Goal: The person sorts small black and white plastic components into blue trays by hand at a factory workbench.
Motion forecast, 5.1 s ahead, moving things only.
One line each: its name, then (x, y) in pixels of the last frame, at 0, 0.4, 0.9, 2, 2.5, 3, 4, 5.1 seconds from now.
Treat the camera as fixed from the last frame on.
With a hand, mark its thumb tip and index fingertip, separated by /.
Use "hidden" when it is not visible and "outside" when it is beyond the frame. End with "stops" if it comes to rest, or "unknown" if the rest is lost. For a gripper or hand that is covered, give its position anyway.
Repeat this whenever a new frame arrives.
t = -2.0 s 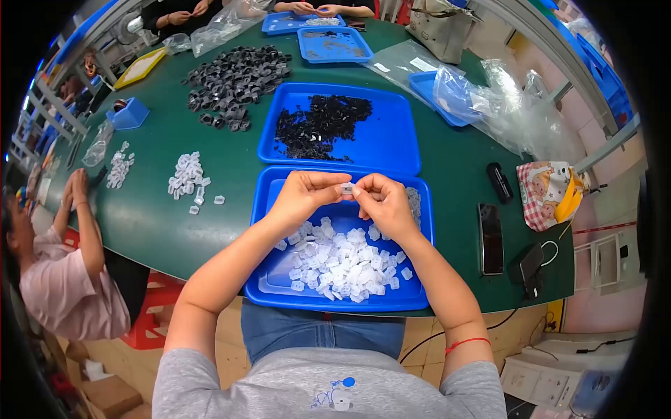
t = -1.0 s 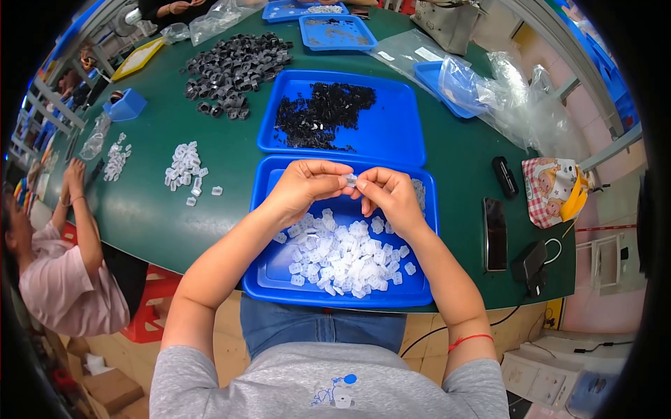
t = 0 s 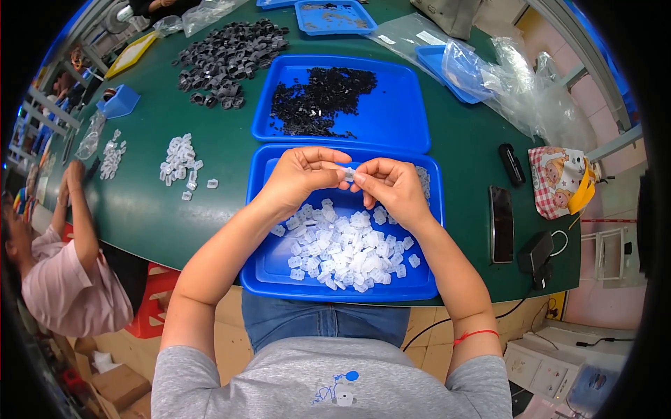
small translucent white plastic piece: (349, 174) (347, 176) (319, 149) hidden hidden hidden hidden hidden
left hand: (341, 176)/(345, 161) (343, 177)/(345, 165) (322, 153)/(323, 144) (296, 197)/(299, 188) (349, 180)/(351, 173) (341, 167)/(346, 157) stops
right hand: (359, 177)/(354, 178) (355, 179)/(353, 180) (364, 161)/(359, 174) (358, 129)/(359, 128) (358, 127)/(357, 122) (356, 135)/(363, 127) (332, 123)/(334, 119) (360, 167)/(357, 166)

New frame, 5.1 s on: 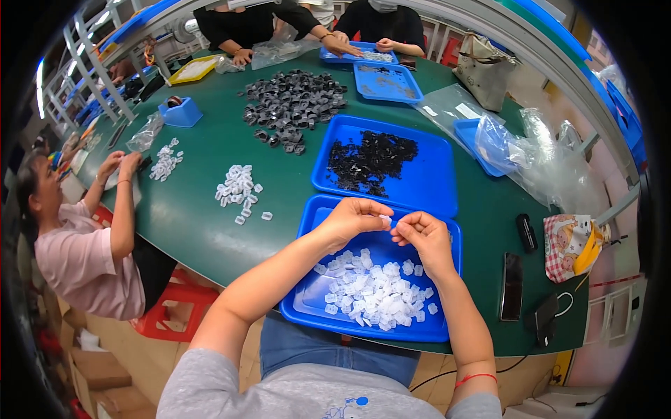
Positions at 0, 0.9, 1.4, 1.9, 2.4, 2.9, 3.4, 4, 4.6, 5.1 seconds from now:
left hand: (386, 222)/(389, 214) (389, 223)/(391, 228) (388, 223)/(392, 227) (391, 226)/(393, 229) (389, 221)/(395, 212) (387, 223)/(396, 211) (392, 231)/(400, 218) (390, 225)/(396, 216) stops

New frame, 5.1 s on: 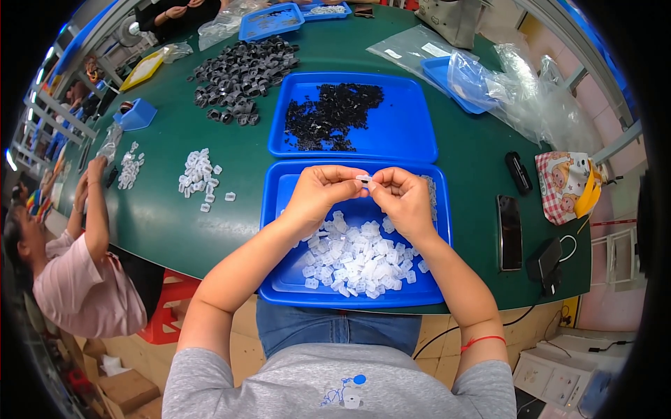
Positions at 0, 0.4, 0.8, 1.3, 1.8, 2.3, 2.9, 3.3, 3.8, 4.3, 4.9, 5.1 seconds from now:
small translucent white plastic piece: (363, 181) (358, 184) (349, 175) (346, 175) (352, 179) (358, 186) stops
left hand: (358, 184)/(363, 174) (355, 182)/(358, 181) (349, 177)/(349, 176) (347, 175)/(354, 169) (353, 180)/(361, 173) (358, 185)/(367, 179) stops
right hand: (371, 186)/(371, 186) (365, 190)/(366, 189) (396, 171)/(395, 170) (394, 195)/(397, 190) (388, 188)/(394, 186) (374, 192)/(371, 186) (377, 185)/(375, 176) (376, 183)/(381, 168) (373, 187)/(377, 173) (371, 188)/(374, 176) (369, 188)/(371, 176) (370, 188)/(367, 179)

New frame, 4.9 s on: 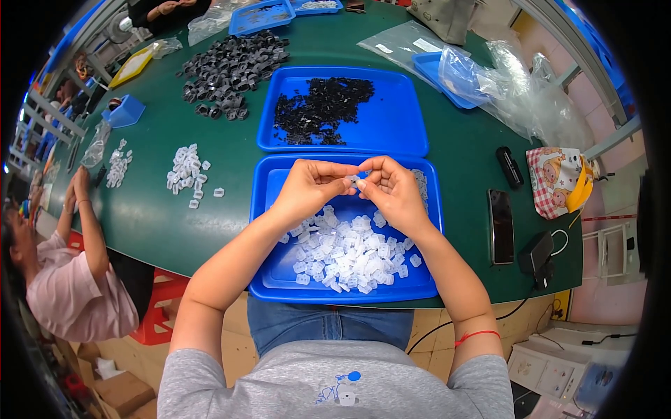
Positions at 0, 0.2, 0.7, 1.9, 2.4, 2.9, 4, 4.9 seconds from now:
small translucent white plastic piece: (352, 181) (351, 181) (352, 182) (224, 183) stops
left hand: (349, 181)/(356, 172) (349, 181)/(355, 170) (351, 183)/(354, 171) (284, 194)/(281, 185) (282, 191)/(283, 186) (301, 165)/(309, 160) (358, 185)/(359, 168) (354, 182)/(359, 169)
right hand: (360, 182)/(362, 170) (360, 182)/(358, 173) (358, 182)/(358, 178) (354, 135)/(355, 133) (329, 132)/(334, 129) (353, 113)/(352, 118) (370, 179)/(368, 176) (368, 184)/(369, 182)

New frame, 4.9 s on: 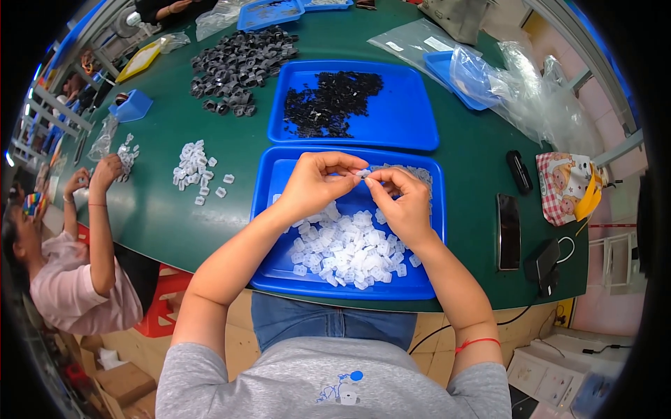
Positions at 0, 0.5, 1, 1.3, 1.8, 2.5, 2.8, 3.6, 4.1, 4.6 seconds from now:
small translucent white plastic piece: (363, 173) (362, 176) (360, 175) (362, 178) (363, 177) (363, 175) (363, 177) (361, 180) (360, 179) (339, 162)
left hand: (357, 180)/(363, 167) (357, 180)/(362, 171) (356, 176)/(359, 168) (358, 182)/(360, 173) (359, 179)/(363, 171) (360, 180)/(364, 169) (360, 180)/(362, 170) (359, 182)/(363, 179) (358, 182)/(361, 179) (339, 160)/(341, 158)
right hand: (371, 183)/(372, 180) (369, 184)/(371, 183) (367, 183)/(366, 180) (368, 183)/(365, 182) (368, 184)/(365, 181) (368, 185)/(367, 183) (368, 185)/(367, 184) (368, 187)/(367, 186) (370, 186)/(365, 184) (393, 177)/(394, 175)

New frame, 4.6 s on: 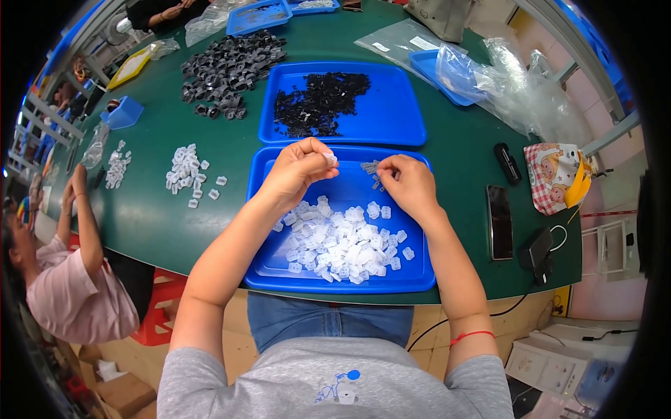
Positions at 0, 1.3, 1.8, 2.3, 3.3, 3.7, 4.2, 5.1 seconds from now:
small translucent white plastic piece: (330, 159) (350, 175) (356, 172) (353, 170) (360, 170) (357, 171) stops
left hand: (330, 158)/(331, 155) (349, 173)/(353, 169) (351, 173)/(355, 166) (347, 170)/(354, 162) (349, 174)/(358, 164) (347, 174)/(357, 164) stops
right hand: (383, 173)/(384, 171) (361, 185)/(363, 181) (363, 178)/(365, 181) (368, 174)/(369, 179) (372, 175)/(373, 180) (371, 175)/(372, 180) (367, 177)/(370, 182) (362, 176)/(363, 180)

